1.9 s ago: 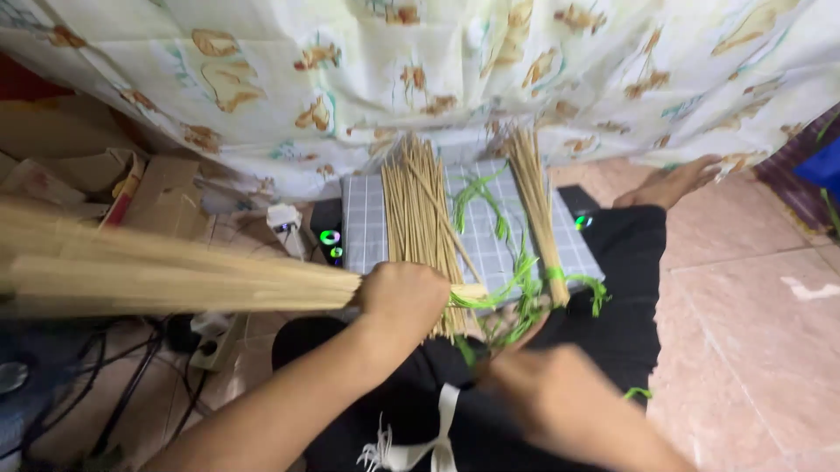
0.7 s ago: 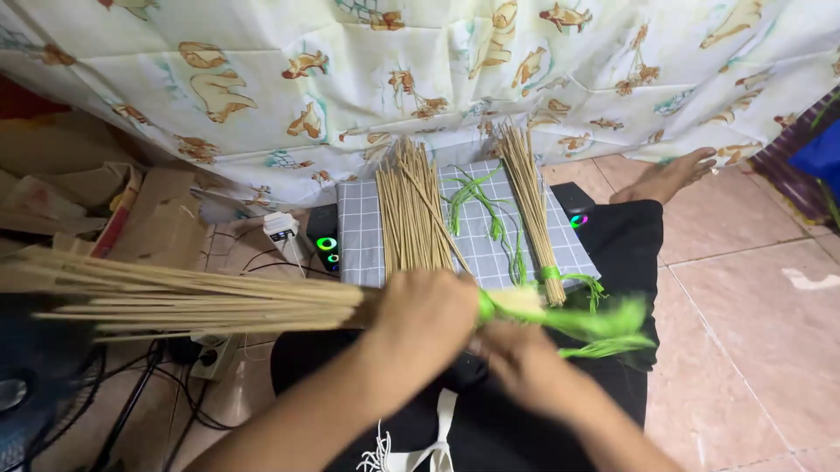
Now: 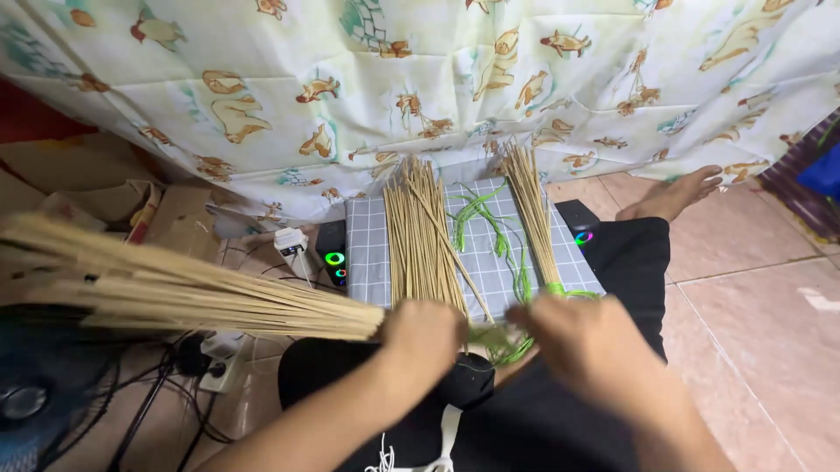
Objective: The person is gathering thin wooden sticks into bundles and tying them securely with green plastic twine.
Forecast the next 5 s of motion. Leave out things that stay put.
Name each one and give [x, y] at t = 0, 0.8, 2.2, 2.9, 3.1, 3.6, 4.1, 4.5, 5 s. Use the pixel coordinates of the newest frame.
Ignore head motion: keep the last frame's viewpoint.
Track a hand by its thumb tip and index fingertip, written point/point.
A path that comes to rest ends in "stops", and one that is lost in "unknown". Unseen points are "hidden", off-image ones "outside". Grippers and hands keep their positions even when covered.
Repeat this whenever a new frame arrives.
tied bundle of wooden sticks: [256, 302] [478, 338] [465, 350] [473, 346] [474, 342] [471, 331] [486, 282] [453, 381] [458, 358]
green plastic twine: [488, 334] [511, 303] [482, 271] [485, 276] [485, 275] [472, 278] [493, 269] [521, 306] [522, 321]
left hand: [439, 326]/[430, 325] [493, 347]/[458, 379] [432, 248]/[460, 260] [404, 260]/[432, 282] [415, 278]/[439, 292] [449, 324]/[458, 325] [529, 329]/[534, 322] [485, 289]/[488, 257] [491, 262]/[476, 274]
right hand: [527, 334]/[515, 321] [502, 348]/[484, 343] [496, 278]/[494, 303] [526, 271]/[517, 289] [519, 277]/[503, 288] [492, 306]/[483, 277] [487, 300]/[480, 280] [489, 286]/[483, 279] [483, 298]/[476, 294]

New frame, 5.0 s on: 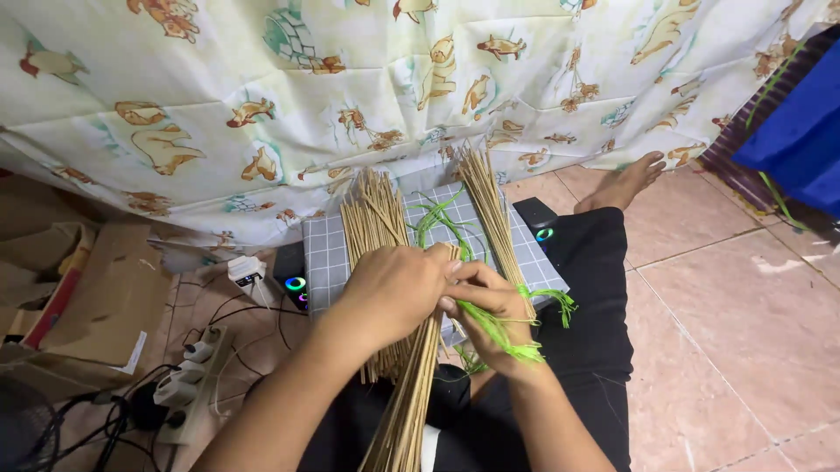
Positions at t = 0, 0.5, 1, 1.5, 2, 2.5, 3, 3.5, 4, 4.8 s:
tied bundle of wooden sticks: [419, 367] [433, 370] [436, 369] [435, 377] [432, 366] [434, 363] [432, 361] [435, 364] [423, 361] [530, 254]
green plastic twine: [479, 319] [507, 292] [487, 274] [478, 277] [477, 268] [460, 287] [452, 274] [453, 288] [443, 286] hidden
left hand: [440, 264]/[429, 277] [458, 258]/[459, 290] [470, 288]/[466, 279] [472, 286]/[471, 279] [459, 286]/[472, 282] [446, 291]/[458, 296] [446, 287]/[454, 290] [457, 296]/[451, 284] [422, 264]/[419, 284] [291, 340]/[279, 325]
right hand: [439, 300]/[432, 298] [478, 280]/[466, 282] [471, 264]/[473, 269] [480, 257]/[473, 276] [480, 291]/[498, 225] [483, 288]/[513, 241] [454, 294]/[451, 286] [465, 303]/[493, 332] [485, 292]/[510, 321] [622, 326]/[625, 307]

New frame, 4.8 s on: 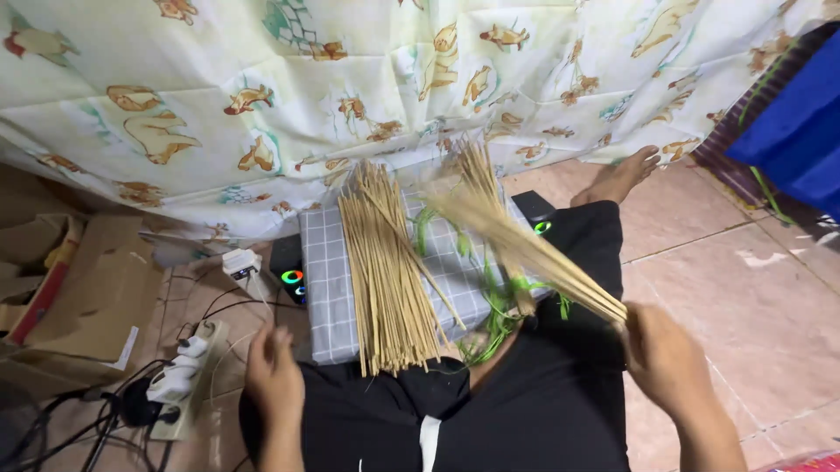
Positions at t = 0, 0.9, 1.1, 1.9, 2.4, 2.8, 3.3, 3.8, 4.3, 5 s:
tied bundle of wooden sticks: [532, 252] [503, 208] [497, 210] [489, 233] stops
bunch of loose wooden sticks: [370, 269] [370, 269] [370, 269] [370, 269] [347, 268] [352, 269] stops
bunch of loose wooden sticks: [404, 266] [404, 266] [404, 266] [404, 266] [374, 266] [381, 266] [382, 266] [385, 266] [389, 266] [392, 266]
left hand: [291, 335]/[279, 320] [324, 348]/[315, 335] [328, 346]/[317, 336] [348, 340]/[339, 326] [389, 298]/[391, 289] [391, 302]/[385, 287] [394, 305]/[386, 287] [394, 307]/[386, 289] [398, 309]/[388, 290] [388, 307]/[368, 275]
right hand: [621, 324]/[625, 305] [506, 259]/[532, 233] [503, 271]/[519, 239] [448, 311]/[455, 282] [409, 300]/[421, 284] [408, 314]/[418, 280] [408, 318]/[413, 278] [411, 319]/[416, 275] [408, 324]/[408, 287] [413, 321]/[411, 285]

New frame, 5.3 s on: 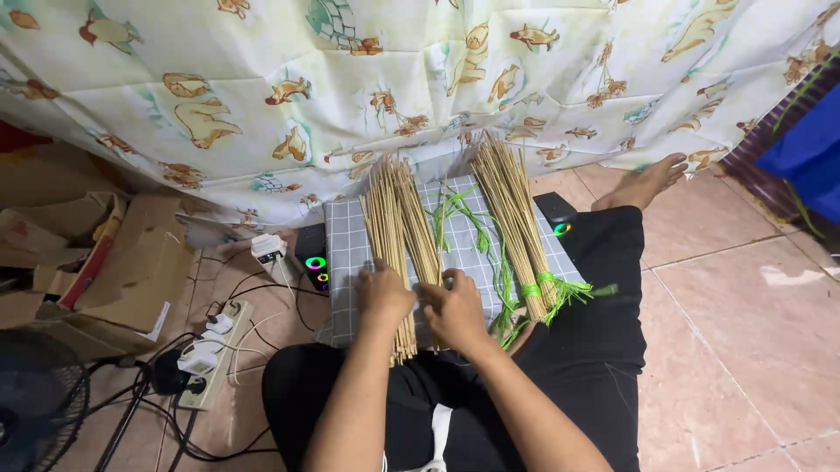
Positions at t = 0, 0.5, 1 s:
left hand: [412, 289]/[374, 262] [401, 281]/[379, 269] [392, 277]/[367, 258]

